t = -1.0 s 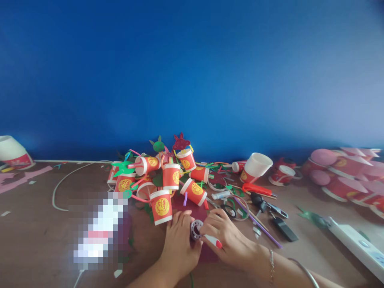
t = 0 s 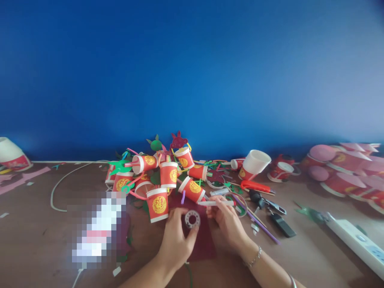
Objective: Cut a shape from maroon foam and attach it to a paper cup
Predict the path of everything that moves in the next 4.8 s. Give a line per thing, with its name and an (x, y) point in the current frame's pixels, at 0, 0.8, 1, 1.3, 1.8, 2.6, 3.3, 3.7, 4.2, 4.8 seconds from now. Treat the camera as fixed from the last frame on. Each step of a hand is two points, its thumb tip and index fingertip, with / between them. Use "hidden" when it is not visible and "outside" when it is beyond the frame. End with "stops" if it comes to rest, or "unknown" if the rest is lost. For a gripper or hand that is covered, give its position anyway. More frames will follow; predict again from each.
white marker with red end: (215, 203) (221, 218) (221, 217) (223, 215) (222, 215) (224, 215) (215, 222) (209, 225) stops
left hand: (193, 224)/(191, 216) (189, 216)/(187, 206) (189, 217)/(184, 205) (190, 218)/(187, 207) (193, 229)/(193, 217) (191, 221)/(188, 210) (194, 225)/(195, 208) (190, 226)/(192, 208) (185, 222)/(192, 209) (184, 224)/(193, 209)
right hand: (216, 200)/(212, 203) (211, 213)/(206, 214) (212, 213)/(207, 213) (214, 211)/(209, 211) (213, 211)/(208, 212) (215, 210)/(210, 211) (209, 219)/(201, 214) (208, 232)/(195, 218) stops

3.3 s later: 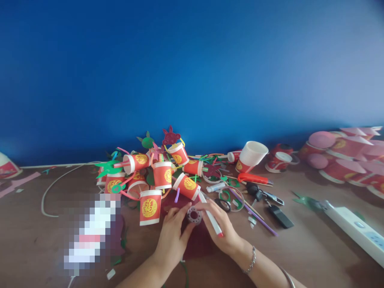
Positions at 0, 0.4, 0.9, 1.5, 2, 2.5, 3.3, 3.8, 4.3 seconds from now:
white marker with red end: (212, 218) (205, 220) (206, 219) (204, 218) (205, 220) (218, 210) stops
left hand: (191, 222)/(192, 204) (188, 222)/(189, 204) (182, 219)/(189, 205) (181, 221)/(190, 205) (183, 222)/(189, 206) (185, 224)/(192, 209) (201, 224)/(192, 207) (200, 222)/(197, 211) (200, 231)/(193, 207)
right hand: (205, 215)/(197, 210) (205, 227)/(191, 215) (206, 226)/(193, 214) (204, 226)/(191, 212) (207, 228)/(193, 213) (212, 213)/(206, 205) (213, 211)/(207, 203) stops

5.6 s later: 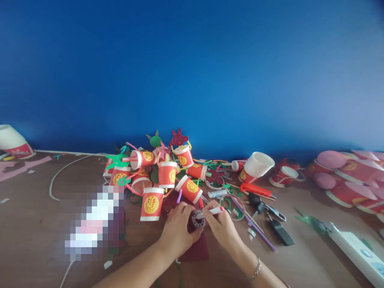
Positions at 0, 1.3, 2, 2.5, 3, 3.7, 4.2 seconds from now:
white marker with red end: (215, 211) (196, 210) (217, 223) (212, 214) (219, 206) (231, 249) (229, 253)
small white tape roll: (198, 219) (195, 220) (198, 219) (198, 219) (196, 217) (188, 205) (188, 205)
left hand: (198, 227)/(196, 216) (197, 226)/(195, 213) (201, 228)/(196, 216) (201, 229)/(196, 215) (197, 224)/(194, 214) (183, 216)/(185, 203) (196, 229)/(186, 238)
right hand: (204, 209)/(208, 217) (199, 212)/(199, 215) (206, 220)/(202, 224) (203, 214)/(203, 222) (212, 202)/(207, 206) (214, 241)/(221, 250) (213, 247)/(221, 257)

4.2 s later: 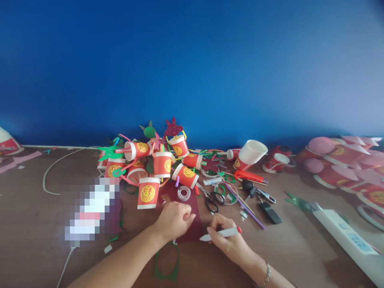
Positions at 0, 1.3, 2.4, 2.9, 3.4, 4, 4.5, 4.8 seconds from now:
right hand: (208, 229)/(215, 237) (207, 227)/(213, 234) (208, 220)/(214, 228) (209, 221)/(216, 229) (211, 222)/(217, 230) (212, 227)/(218, 233) (212, 229)/(217, 236) (211, 229)/(217, 237)

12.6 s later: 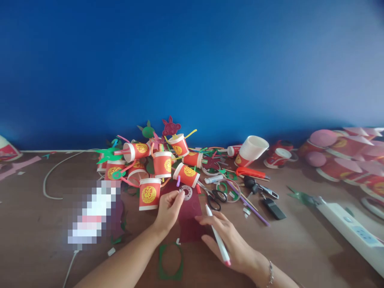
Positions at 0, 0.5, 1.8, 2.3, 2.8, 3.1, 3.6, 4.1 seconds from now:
white marker with red end: (218, 237) (220, 231) (204, 209) (203, 212) (203, 213) (203, 213) (201, 211) (200, 208)
left hand: (183, 191)/(173, 206) (181, 188)/(180, 207) (174, 183)/(184, 194) stops
right hand: (207, 233)/(201, 226) (209, 224)/(204, 223) (194, 202)/(190, 207) (192, 208)/(199, 215) (193, 211)/(199, 216) (192, 211)/(199, 216) (190, 208)/(197, 214) (190, 204)/(197, 210)

